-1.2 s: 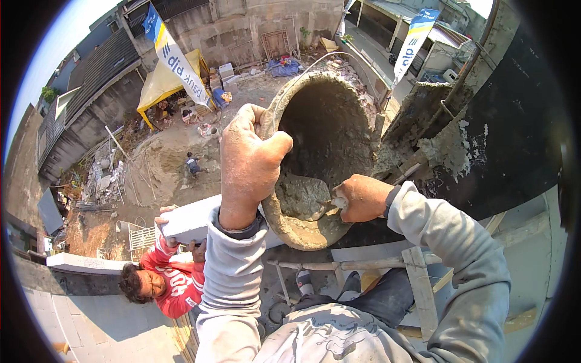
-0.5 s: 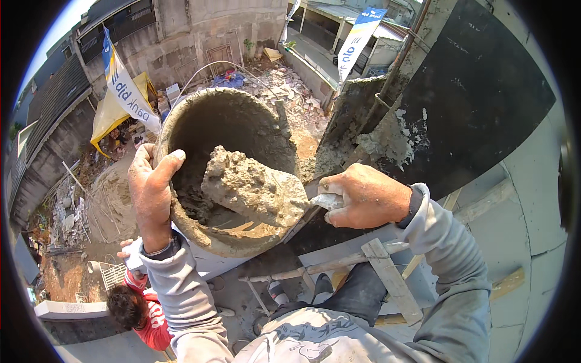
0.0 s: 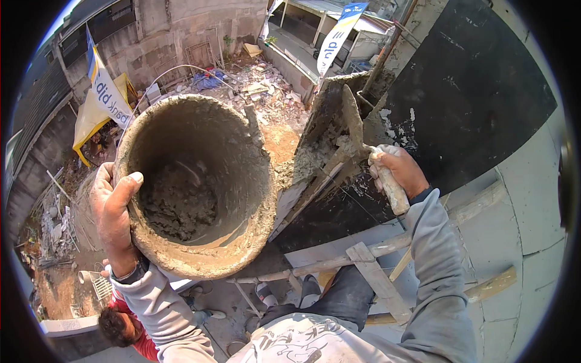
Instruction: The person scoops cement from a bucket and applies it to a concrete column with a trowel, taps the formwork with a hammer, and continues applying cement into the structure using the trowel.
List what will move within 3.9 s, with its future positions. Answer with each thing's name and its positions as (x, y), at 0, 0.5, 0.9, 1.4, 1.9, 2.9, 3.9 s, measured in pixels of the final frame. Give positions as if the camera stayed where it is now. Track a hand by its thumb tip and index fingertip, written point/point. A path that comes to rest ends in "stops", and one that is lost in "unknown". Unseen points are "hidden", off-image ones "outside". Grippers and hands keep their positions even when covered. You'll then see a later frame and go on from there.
cement-coated bucket: (195, 186) (199, 182) (199, 181) (208, 180) (200, 180) (203, 182) (179, 180)
trowel with wooden handle: (365, 147) (311, 193) (315, 150) (316, 153) (319, 145) (304, 187) (297, 194)
left hand: (132, 172)/(128, 162) (136, 167)/(132, 156) (136, 175)/(130, 162) (149, 173)/(141, 158) (134, 173)/(127, 159) (142, 170)/(135, 157) (122, 172)/(121, 154)
right hand: (373, 153)/(372, 159) (313, 202)/(314, 200) (316, 151)/(311, 150) (318, 152)/(312, 153) (317, 147)/(312, 147) (304, 188)/(302, 192) (300, 187)/(302, 187)

